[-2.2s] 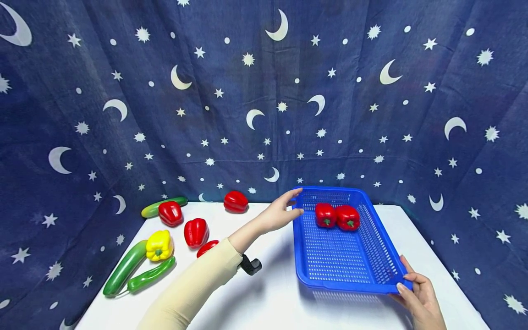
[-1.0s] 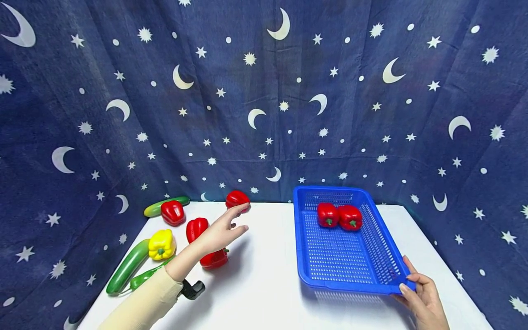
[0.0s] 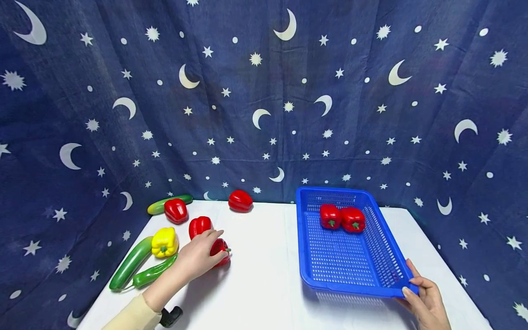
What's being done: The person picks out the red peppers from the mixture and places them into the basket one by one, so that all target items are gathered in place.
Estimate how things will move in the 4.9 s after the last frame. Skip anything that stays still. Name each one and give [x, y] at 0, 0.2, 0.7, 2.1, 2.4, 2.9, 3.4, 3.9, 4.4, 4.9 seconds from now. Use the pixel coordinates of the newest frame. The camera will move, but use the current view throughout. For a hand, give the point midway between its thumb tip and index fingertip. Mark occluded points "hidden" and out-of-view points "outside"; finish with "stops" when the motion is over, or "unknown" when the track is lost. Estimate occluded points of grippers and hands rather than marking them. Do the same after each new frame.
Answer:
red bell pepper: [217, 253] [217, 252] [217, 251] [228, 255] [227, 254] [227, 253] [228, 254] [231, 253] [243, 242] [264, 231]
left hand: [225, 246] [223, 249] [221, 253] [229, 252] [229, 252] [229, 252] [229, 252] [232, 250] [244, 240] [264, 229]

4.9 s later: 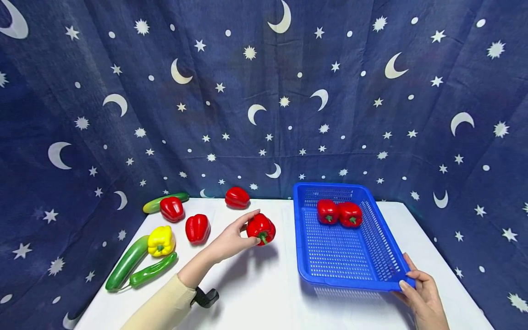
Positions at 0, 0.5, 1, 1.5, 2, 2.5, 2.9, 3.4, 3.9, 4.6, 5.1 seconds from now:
red bell pepper: [261, 229] [275, 221] [292, 215] [314, 213] [326, 212] [341, 212] [350, 216] [357, 220] [358, 227] [357, 229] [358, 234]
left hand: [261, 226] [276, 218] [294, 211] [317, 208] [330, 208] [346, 209] [356, 214] [363, 218] [364, 225] [362, 227] [363, 233]

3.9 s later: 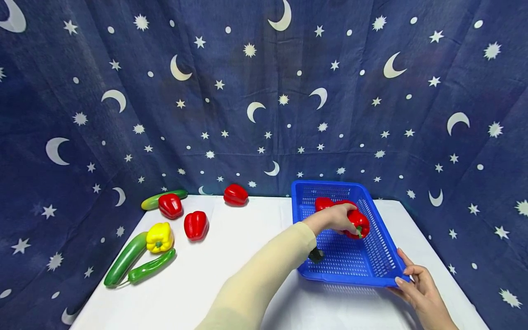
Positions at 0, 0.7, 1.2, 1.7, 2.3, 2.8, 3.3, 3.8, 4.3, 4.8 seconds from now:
red bell pepper: [356, 225] [355, 227] [355, 232] [356, 234] stops
left hand: [361, 223] [359, 225] [360, 230] [359, 232] [358, 233] [357, 231] [357, 226] [349, 213] [346, 205] [335, 200]

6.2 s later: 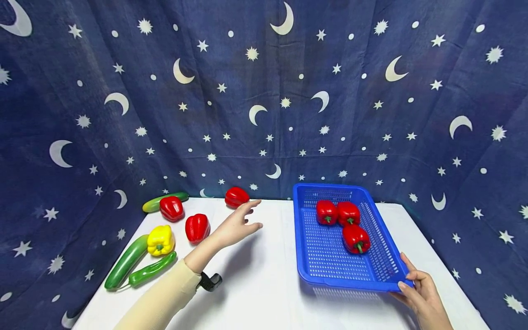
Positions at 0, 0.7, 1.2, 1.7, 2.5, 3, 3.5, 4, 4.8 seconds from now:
red bell pepper: [197, 228] [197, 228] [198, 228] [198, 229] [209, 229] [215, 228] [216, 231] [216, 231] [239, 219]
left hand: [262, 214] [212, 214] [198, 220] [194, 227] [208, 221] [218, 221] [220, 226] [215, 227] [242, 215]

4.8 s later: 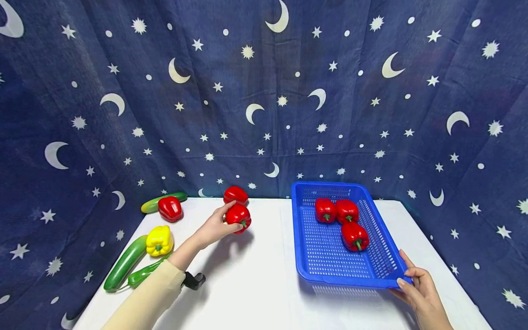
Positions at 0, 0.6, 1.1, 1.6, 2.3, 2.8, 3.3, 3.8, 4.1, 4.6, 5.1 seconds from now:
red bell pepper: [238, 218] [267, 211] [289, 208] [307, 205] [330, 217] [330, 223] [332, 227] [332, 233] stops
left hand: [240, 214] [271, 209] [293, 205] [312, 201] [335, 215] [336, 222] [337, 226] [338, 233] [337, 233] stops

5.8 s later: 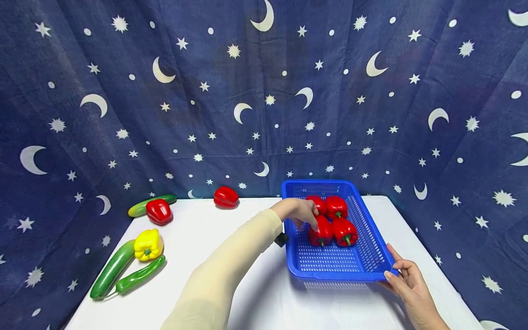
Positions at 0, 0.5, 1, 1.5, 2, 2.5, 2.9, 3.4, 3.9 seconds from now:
left hand: [320, 223] [313, 197] [289, 183] [265, 184] [243, 189] [228, 194] [223, 197] stops

